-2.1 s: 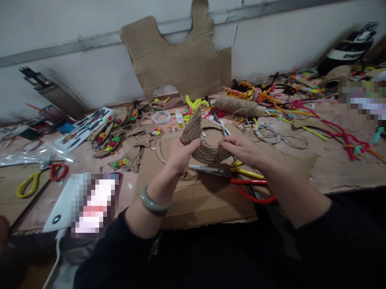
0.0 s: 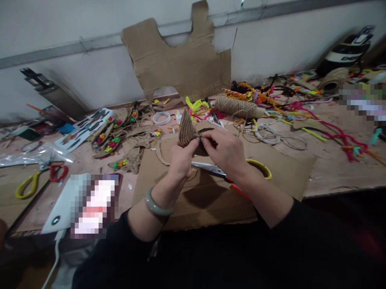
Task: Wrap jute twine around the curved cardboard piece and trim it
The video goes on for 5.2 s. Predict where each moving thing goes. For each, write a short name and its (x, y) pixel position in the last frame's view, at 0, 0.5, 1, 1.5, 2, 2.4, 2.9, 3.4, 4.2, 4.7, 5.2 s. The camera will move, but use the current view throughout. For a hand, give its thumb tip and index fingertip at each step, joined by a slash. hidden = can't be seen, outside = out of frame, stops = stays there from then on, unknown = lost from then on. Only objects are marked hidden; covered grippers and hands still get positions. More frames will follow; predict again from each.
curved twine-covered cardboard piece: (196, 143) (194, 142) (195, 142) (198, 145) (199, 148) (201, 148) (202, 148) (203, 146) (203, 149) (198, 147) (204, 152)
left hand: (201, 137)/(197, 136) (200, 136)/(195, 136) (200, 136)/(196, 135) (202, 139)/(198, 139) (201, 138)/(196, 137) (205, 142)/(201, 139) (207, 142)/(202, 140) (212, 144)/(206, 141) (211, 147)/(208, 144) (201, 139)/(196, 136) (208, 146)/(203, 143)
right hand: (205, 137)/(200, 140) (205, 140)/(198, 140) (205, 140)/(199, 142) (209, 141)/(204, 142) (223, 144)/(213, 145) (215, 143)/(215, 149) (214, 147)/(213, 153) (214, 145)/(214, 151) (213, 142)/(210, 148) (223, 160)/(219, 139) (230, 150)/(222, 151)

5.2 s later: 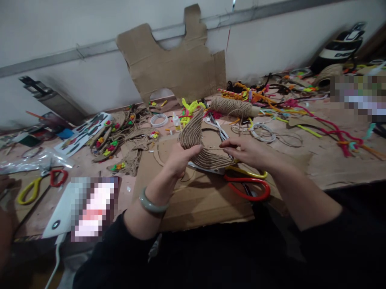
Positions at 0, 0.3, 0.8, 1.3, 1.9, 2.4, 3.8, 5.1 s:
curved twine-covered cardboard piece: (200, 153) (200, 152) (199, 151) (199, 150) (199, 148) (199, 150) (189, 144) (191, 147)
large scissors with red and yellow handles: (225, 173) (225, 173) (225, 173) (225, 173) (225, 173) (225, 173) (226, 172) (292, 195)
left hand: (203, 147)/(199, 144) (204, 148)/(201, 146) (204, 146)/(200, 145) (205, 147)/(201, 145) (205, 145)/(202, 144) (202, 143)/(198, 142) (196, 140)/(191, 137) (198, 142)/(193, 139)
right hand: (226, 149)/(218, 150) (214, 147)/(210, 154) (211, 151)/(208, 154) (207, 146)/(207, 152) (206, 147)/(206, 153) (206, 149)/(207, 157) (234, 178)/(230, 175) (318, 207)/(266, 192)

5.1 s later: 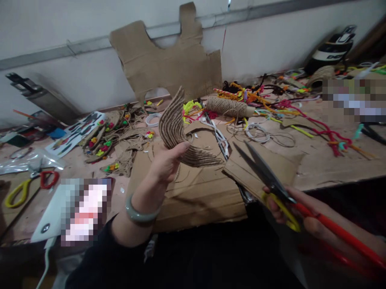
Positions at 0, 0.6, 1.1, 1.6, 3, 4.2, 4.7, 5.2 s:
curved twine-covered cardboard piece: (184, 148) (191, 153) (194, 155) (194, 155) (188, 147) (190, 148) (190, 150) (199, 161)
large scissors with red and yellow handles: (282, 195) (267, 203) (264, 198) (265, 199) (218, 178) stops
left hand: (191, 143)/(186, 139) (199, 152)/(195, 147) (203, 153)/(200, 147) (204, 153)/(201, 147) (199, 147)/(195, 147) (201, 149)/(199, 148) (198, 145)/(194, 143) (208, 155)/(207, 153)
right hand: (306, 206)/(259, 192) (278, 219)/(249, 211) (261, 217)/(246, 187) (259, 212)/(245, 189) (206, 156)/(198, 155) (204, 153)/(207, 163) (204, 158)/(207, 168) (206, 148)/(210, 159)

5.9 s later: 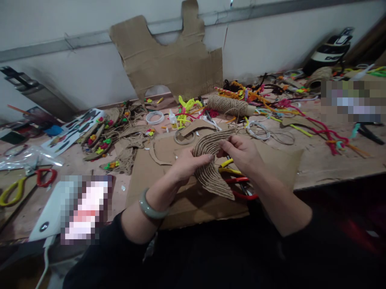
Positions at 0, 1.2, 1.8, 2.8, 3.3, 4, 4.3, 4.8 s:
curved twine-covered cardboard piece: (205, 161) (206, 162) (196, 149) (199, 147) (202, 144) (198, 151) stops
left hand: (215, 157)/(212, 155) (216, 158)/(212, 157) (201, 139)/(198, 139) (209, 149)/(206, 147) (212, 149)/(210, 149) (206, 148)/(202, 146) (205, 148)/(202, 145) (201, 141)/(201, 141)
right hand: (215, 141)/(220, 150) (239, 127)/(231, 141) (216, 164)/(218, 175) (219, 160)/(211, 149) (222, 158)/(214, 152) (222, 163)/(215, 160) (233, 157)/(226, 154) (232, 180)/(227, 170)

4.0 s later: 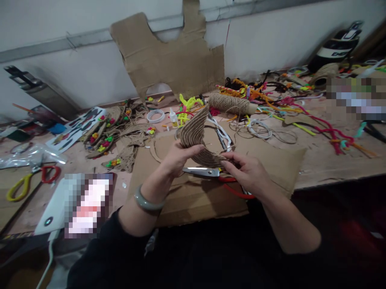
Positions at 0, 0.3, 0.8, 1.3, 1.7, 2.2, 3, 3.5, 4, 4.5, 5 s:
curved twine-covered cardboard piece: (198, 149) (197, 150) (197, 148) (193, 146) (197, 151) (204, 157) stops
large scissors with red and yellow handles: (221, 174) (221, 174) (220, 174) (233, 174) (261, 174) (258, 189) (260, 185) (256, 184) (258, 184) (257, 184) (254, 183)
left hand: (206, 146)/(202, 145) (205, 146)/(202, 144) (201, 139)/(201, 140) (194, 136)/(195, 136) (197, 143)/(197, 142) (206, 151)/(202, 148) (204, 151)/(201, 149) (204, 149)/(199, 146) (206, 149)/(201, 146) (205, 149)/(202, 146) (205, 149)/(201, 143)
right hand: (222, 162)/(215, 159) (233, 156)/(226, 153) (232, 179)/(227, 169) (246, 183)/(243, 176) (254, 187)/(251, 172) (254, 203)/(244, 178) (258, 202)/(248, 175) (251, 198)/(244, 175) (253, 197)/(247, 177) (250, 195)/(244, 176) (248, 197)/(243, 174)

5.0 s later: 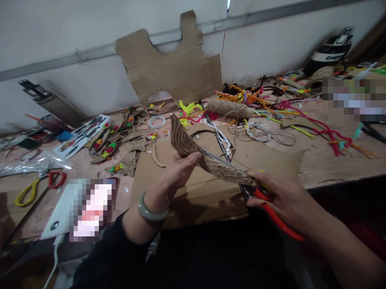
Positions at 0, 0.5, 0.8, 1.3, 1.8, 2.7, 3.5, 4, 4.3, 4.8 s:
curved twine-covered cardboard piece: (201, 160) (201, 159) (200, 159) (202, 161) (200, 163) (201, 164) (201, 164) (201, 164) (203, 165) (198, 153)
large scissors with red and yellow handles: (252, 185) (248, 185) (247, 185) (247, 187) (245, 187) (243, 188) (240, 187) (237, 186) (237, 186) (253, 169)
left hand: (202, 153)/(199, 147) (202, 152)/(200, 147) (201, 151)/(198, 148) (203, 154)/(201, 149) (195, 148)/(192, 143) (197, 149)/(194, 146) (198, 149)/(194, 145) (197, 148)/(194, 144) (200, 149)/(197, 145) (189, 139)/(187, 138)
right hand: (246, 199)/(241, 177) (243, 196)/(238, 175) (242, 196)/(237, 175) (241, 197)/(236, 175) (240, 199)/(240, 178) (240, 201)/(236, 178) (235, 199)/(232, 178) (232, 197)/(230, 180) (230, 195)/(230, 177) (247, 179)/(249, 164)

